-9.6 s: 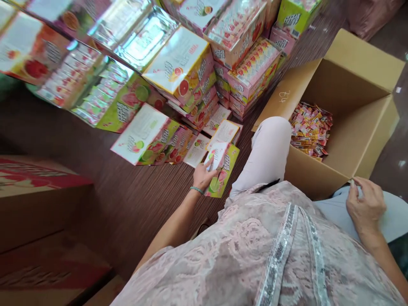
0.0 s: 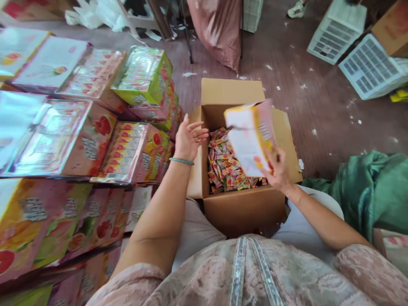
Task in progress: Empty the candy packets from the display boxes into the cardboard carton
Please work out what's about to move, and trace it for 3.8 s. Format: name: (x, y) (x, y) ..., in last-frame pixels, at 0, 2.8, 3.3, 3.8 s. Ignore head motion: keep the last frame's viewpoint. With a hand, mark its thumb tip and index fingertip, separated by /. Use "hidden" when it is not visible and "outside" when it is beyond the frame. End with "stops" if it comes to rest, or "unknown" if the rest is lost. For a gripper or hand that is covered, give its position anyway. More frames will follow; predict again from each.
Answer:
green guava candy display box: hidden (232, 174) (224, 168) (246, 169)
right hand: (257, 171)/(260, 152) (260, 143)/(252, 143) (246, 140)/(237, 143) (248, 146)/(239, 140)

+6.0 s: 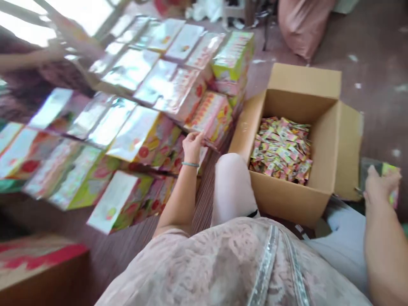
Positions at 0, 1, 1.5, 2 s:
green guava candy display box: (381, 180) (368, 182) (362, 183) (362, 183)
green and white guava candy display box: hidden (180, 194) (180, 194) (191, 193)
left hand: (203, 136)/(203, 138) (140, 197)/(112, 191) (179, 203)/(175, 208) (199, 193)/(184, 207)
right hand: (359, 156)/(367, 157) (278, 179)/(288, 170) (278, 178)/(291, 171) (279, 179)/(295, 169)

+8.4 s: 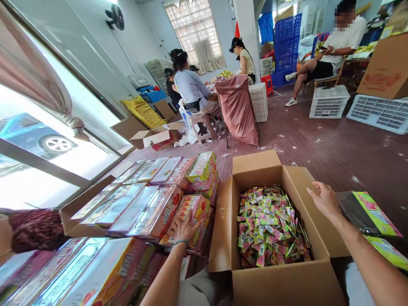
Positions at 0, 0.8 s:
right hand: (307, 189)/(311, 185) (291, 191)/(292, 188)

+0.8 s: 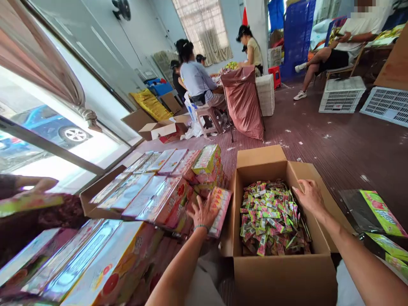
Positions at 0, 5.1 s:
yellow and white grapefruit candy display box: (215, 211) (246, 182)
right hand: (294, 186)/(295, 183) (273, 181)/(274, 182)

